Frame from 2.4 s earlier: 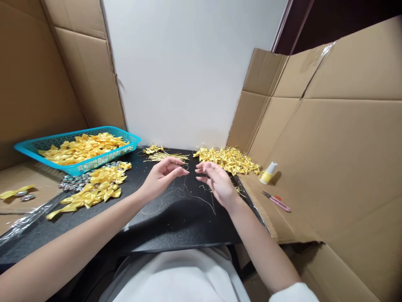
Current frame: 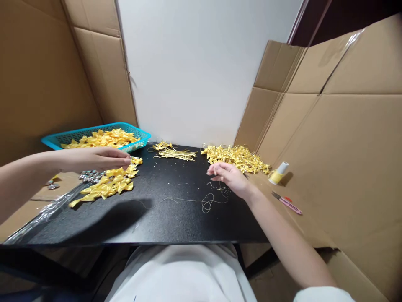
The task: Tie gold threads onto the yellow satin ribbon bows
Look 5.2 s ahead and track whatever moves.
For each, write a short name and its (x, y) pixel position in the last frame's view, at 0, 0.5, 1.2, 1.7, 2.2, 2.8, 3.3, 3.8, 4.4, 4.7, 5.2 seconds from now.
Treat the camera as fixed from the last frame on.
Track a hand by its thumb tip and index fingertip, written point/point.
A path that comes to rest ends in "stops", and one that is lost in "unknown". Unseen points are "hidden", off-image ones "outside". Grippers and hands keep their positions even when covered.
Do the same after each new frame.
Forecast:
thin gold thread: (206, 202) (198, 200) (181, 189) (173, 192) (200, 178) (200, 174) (202, 176) (201, 168) (198, 178) (196, 176) (199, 177)
left hand: (137, 157)/(124, 170) (151, 159)/(142, 167) unknown
right hand: (214, 165)/(214, 173) (180, 159)/(184, 168) (217, 154)/(222, 162) (206, 162)/(208, 170) (204, 165)/(204, 173) (206, 165)/(208, 172) (210, 162)/(212, 168) (211, 162)/(211, 170) (200, 171)/(201, 179) (204, 168)/(204, 176) (208, 171)/(209, 171)

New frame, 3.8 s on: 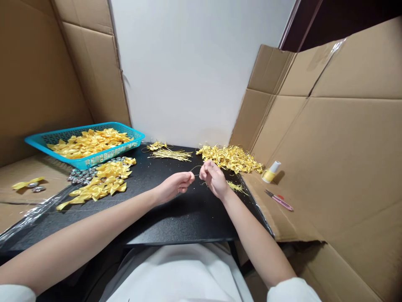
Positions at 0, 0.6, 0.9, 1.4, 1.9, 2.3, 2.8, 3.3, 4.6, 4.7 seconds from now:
thin gold thread: (196, 168) (193, 178) (191, 176) (194, 178) (187, 180) (186, 179) (185, 178) (183, 174) (189, 164) (189, 164)
left hand: (193, 175)/(189, 183) (193, 177)/(175, 181) (189, 174)/(174, 179) (190, 175)/(172, 172) (193, 178)/(175, 176) (185, 170)/(169, 174) (182, 169)/(166, 172) (181, 163)/(166, 165) (192, 155)/(178, 154) (191, 153)/(176, 153)
right hand: (206, 162)/(207, 170) (195, 171)/(196, 179) (199, 168)/(199, 176) (203, 171)/(204, 171) (182, 185)/(184, 184) (191, 187)/(192, 186) (200, 182)/(200, 184) (203, 182)/(203, 184) (194, 185)/(192, 177) (195, 186)/(192, 177)

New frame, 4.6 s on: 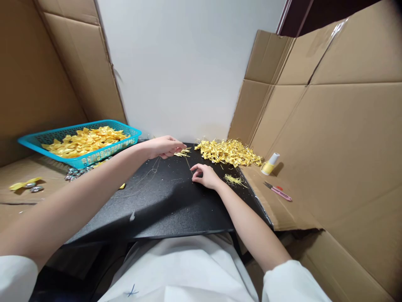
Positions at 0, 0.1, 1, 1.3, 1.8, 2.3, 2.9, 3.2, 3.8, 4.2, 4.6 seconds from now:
thin gold thread: (187, 159) (187, 159) (181, 153) (173, 158) (171, 158) (176, 157) (177, 157) (176, 158) (174, 158) stops
right hand: (193, 180)/(190, 172) (194, 180)/(191, 172) (196, 182)/(194, 177) (197, 181)/(195, 175) (208, 178)/(211, 168) (174, 185)/(174, 178) (173, 187)/(174, 181) (174, 184)/(175, 186) (175, 188)/(177, 189) (177, 195)/(177, 182) (171, 192)/(173, 185)

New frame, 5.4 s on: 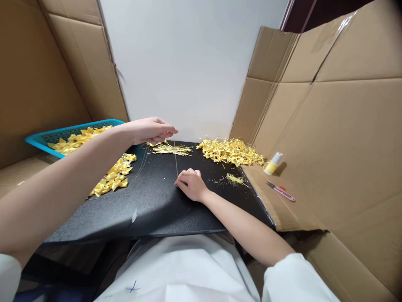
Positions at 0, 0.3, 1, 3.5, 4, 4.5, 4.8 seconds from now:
thin gold thread: (175, 157) (174, 159) (180, 147) hidden hidden (200, 207) (240, 175)
yellow satin ribbon bow: hidden hidden hidden (121, 203) (115, 197) hidden hidden
left hand: (179, 131)/(163, 134) (176, 135)/(161, 138) (162, 154)/(142, 161) (120, 206)/(122, 205) (112, 193)/(113, 196) (138, 175)/(141, 161) (239, 195)/(238, 207)
right hand: (176, 182)/(176, 188) (182, 178)/(179, 171) (198, 138)/(209, 151) unknown

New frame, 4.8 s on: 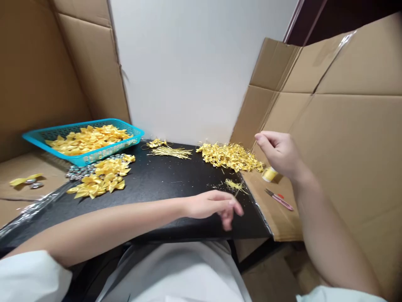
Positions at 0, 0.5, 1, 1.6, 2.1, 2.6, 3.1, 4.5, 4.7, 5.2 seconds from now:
thin gold thread: (242, 183) (162, 172) (186, 206) (192, 199) (187, 198) (192, 197) (189, 207) stops
small red needle threader: (281, 196) (281, 196) (281, 196) hidden hidden (192, 218) (214, 195) hidden hidden hidden
right hand: (257, 136)/(273, 150) (210, 191)/(217, 203) (247, 183)/(246, 182) (283, 197)/(283, 202) (285, 178)/(281, 178) (194, 217)/(191, 222) (216, 190)/(214, 196) (202, 170)/(203, 173) (218, 162)/(218, 167) (226, 160)/(226, 165)

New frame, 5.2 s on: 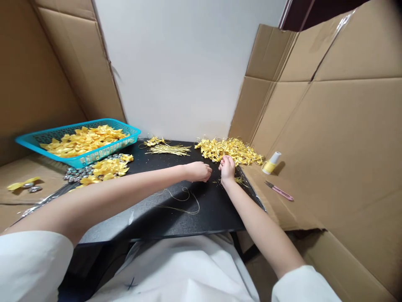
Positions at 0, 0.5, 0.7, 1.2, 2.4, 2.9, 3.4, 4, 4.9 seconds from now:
thin gold thread: (190, 203) (190, 203) (190, 203) (190, 203) (190, 203) (190, 203) (190, 203) (190, 203) (183, 192)
small red needle threader: hidden hidden (211, 166) hidden hidden hidden (213, 167) (211, 167) (201, 201)
left hand: (206, 181)/(204, 182) (204, 161)/(201, 165) (203, 157)/(200, 161) (199, 166)/(197, 168) (197, 185)/(198, 184) (198, 184)/(197, 187) (200, 172)/(195, 175) (202, 172)/(199, 174) (182, 202)/(184, 209)
right hand: (224, 154)/(224, 159) (213, 157)/(219, 162) (198, 165)/(211, 165) (207, 160)/(219, 164) (210, 159)/(218, 165) (210, 159)/(218, 164) (200, 169)/(212, 167) (200, 167)/(212, 166) (188, 193)/(191, 211)

